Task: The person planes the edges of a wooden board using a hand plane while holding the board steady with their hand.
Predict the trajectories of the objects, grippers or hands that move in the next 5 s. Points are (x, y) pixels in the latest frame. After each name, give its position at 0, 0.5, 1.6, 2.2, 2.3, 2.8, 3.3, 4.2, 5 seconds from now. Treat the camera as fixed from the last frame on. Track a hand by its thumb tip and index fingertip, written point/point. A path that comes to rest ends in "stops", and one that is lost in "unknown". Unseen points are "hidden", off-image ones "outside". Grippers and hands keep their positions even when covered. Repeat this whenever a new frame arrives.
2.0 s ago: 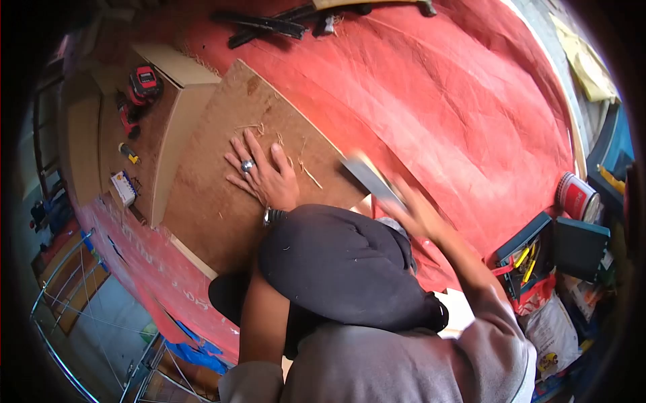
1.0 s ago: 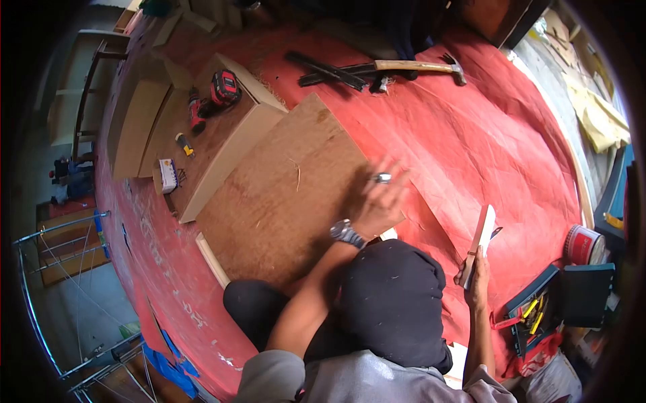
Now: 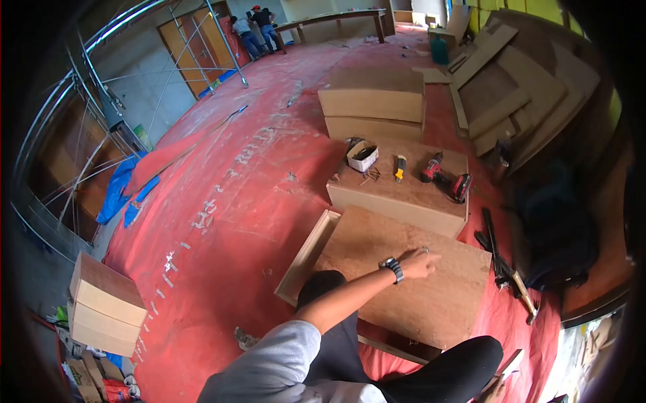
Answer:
wooden hand plane: (505, 373) (511, 358) (499, 354) (504, 343) stops
left hand: (431, 267)/(438, 255) (511, 350)/(518, 321) (500, 352)/(506, 339) (499, 350)/(503, 327) stops
right hand: (503, 375)/(496, 370) (506, 363)/(504, 357) (493, 354)/(493, 347) (493, 350)/(492, 344) (493, 350)/(492, 344) (494, 353)/(494, 346) (492, 340)/(492, 332) (490, 335)/(491, 326) (488, 346)/(492, 338)

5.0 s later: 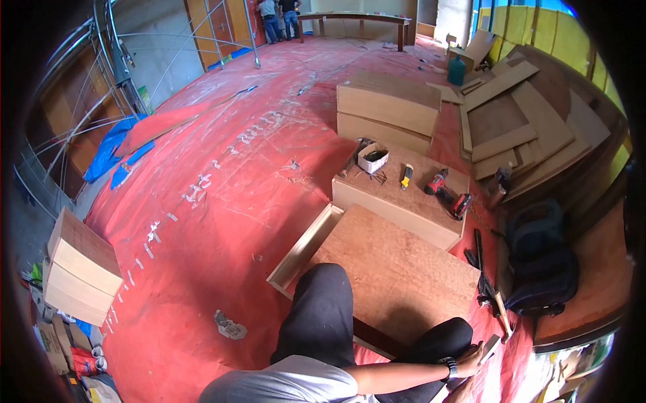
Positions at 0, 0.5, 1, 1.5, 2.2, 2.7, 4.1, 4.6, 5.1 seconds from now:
wooden hand plane: (482, 355) (474, 382) (466, 372) (461, 350) (490, 375) (555, 389) (459, 348) (470, 311) (456, 342)
brown plywood board: (396, 275) (396, 275) (407, 293) (414, 295) (412, 291) (412, 295) (416, 294) (421, 292) (420, 291)
left hand: (477, 363)/(480, 341) (487, 339)/(492, 332) (406, 307)/(431, 283) (406, 307)/(433, 285) (439, 287)/(450, 273) (438, 289)/(449, 274) (441, 294)/(449, 277) (443, 303)/(456, 288) (444, 301)/(456, 287)
right hand: (471, 356)/(474, 349) (466, 388)/(461, 385) (465, 375)/(457, 378) (446, 352)/(449, 359) (488, 383)/(476, 389) (560, 388)/(552, 385) (460, 350)/(454, 352) (469, 312)/(467, 311) (457, 342)/(453, 341)

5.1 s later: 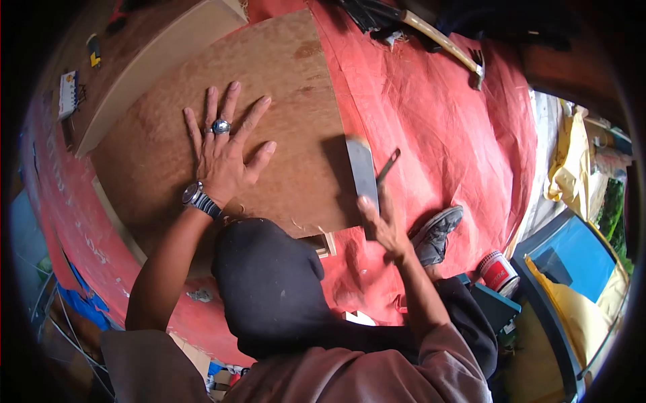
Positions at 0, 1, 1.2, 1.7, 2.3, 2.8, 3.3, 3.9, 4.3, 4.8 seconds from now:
wooden hand plane: (364, 184) (364, 199) (356, 139) (365, 181) (355, 123) (356, 138) (353, 139) (348, 72) (365, 180) (365, 190)
brown plywood board: (234, 139) (249, 140) (254, 143) (253, 145) (251, 147) hidden hidden (248, 153) stops
right hand: (361, 195)/(361, 174) (359, 216)/(363, 198) (358, 157)/(359, 147) (368, 192)/(368, 174) (356, 141)/(357, 133) (355, 155)/(358, 153) (353, 159)/(362, 162) (346, 89)/(346, 101) (365, 194)/(363, 179) (362, 206)/(366, 206)

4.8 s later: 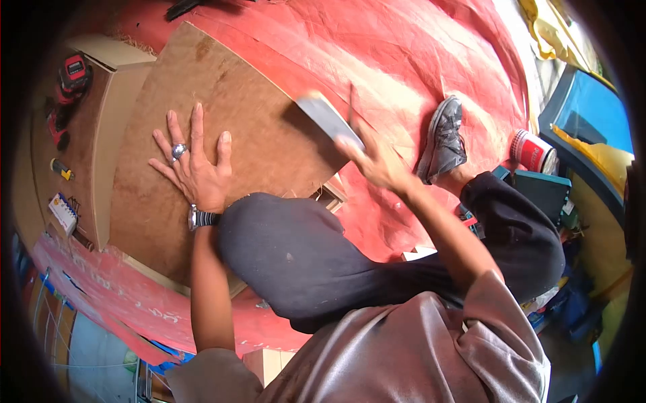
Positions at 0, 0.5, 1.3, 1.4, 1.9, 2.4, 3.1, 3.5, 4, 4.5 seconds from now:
wooden hand plane: (334, 126) (337, 125) (236, 41) (287, 82) (294, 98) (379, 140) (356, 120) (359, 118) (328, 118) (198, 29)
brown plywood board: (209, 156) (210, 155) (212, 158) (211, 158) (212, 160) (216, 176) (202, 157) (200, 162) (196, 166) hidden
left hand: (225, 132)/(199, 104) (225, 131)/(200, 104) (226, 134)/(201, 105) (228, 138)/(202, 109) (227, 144)/(204, 114) (202, 147)/(171, 123) (129, 152)/(109, 152) (131, 157)/(112, 158) (207, 87)/(175, 63) unknown
right hand: (336, 142)/(348, 140) (338, 133)/(335, 120) (250, 68)/(257, 59) (293, 101)/(299, 83) (295, 116)/(301, 106) (363, 160)/(365, 158) (337, 165)/(346, 136) (334, 162)/(345, 144) (333, 127)/(339, 132) (197, 34)/(211, 43)

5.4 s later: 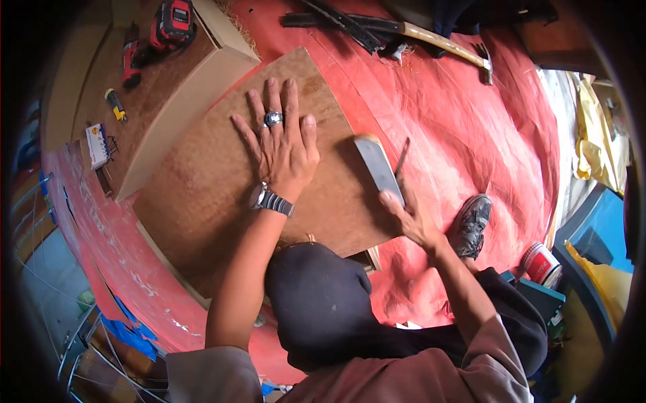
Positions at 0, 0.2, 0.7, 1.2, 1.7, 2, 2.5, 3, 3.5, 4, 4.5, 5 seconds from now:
wooden hand plane: (382, 179) (340, 93) (362, 133) (374, 165) (385, 180) (329, 61) (324, 52) (327, 60) (334, 74) (346, 106) (352, 116) (372, 151)
brown plywood board: hidden (269, 175) (269, 173) (270, 173) (274, 173) (276, 172) (276, 174) (276, 176) (277, 176) (278, 176) (279, 179) (283, 181)
right hand: (378, 194)/(379, 174) (342, 111)/(349, 106) (364, 152)/(367, 132) (374, 183)/(377, 166) (385, 193)/(383, 172) (331, 69)/(327, 73) (328, 66)/(328, 62) (328, 71)/(330, 82) (335, 91)/(338, 95) (348, 126)/(353, 122) (353, 134)/(358, 125) (377, 171)/(372, 153)

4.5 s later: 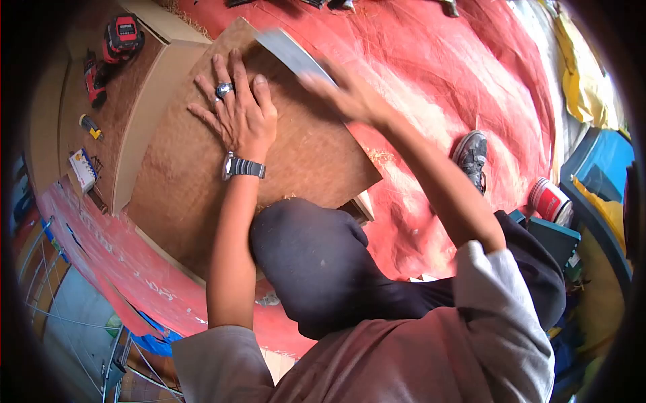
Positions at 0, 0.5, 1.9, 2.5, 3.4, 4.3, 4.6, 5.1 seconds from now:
wooden hand plane: (300, 65) (331, 95) (351, 129) (382, 165) (311, 62) (289, 55) (366, 146) (376, 155)
right hand: (301, 81)/(312, 74) (338, 112)/(335, 99) (360, 151)/(359, 130) (381, 178)/(377, 154) (316, 79)/(313, 74) (293, 73)/(295, 65) (368, 159)/(363, 139) (378, 169)/(369, 154)

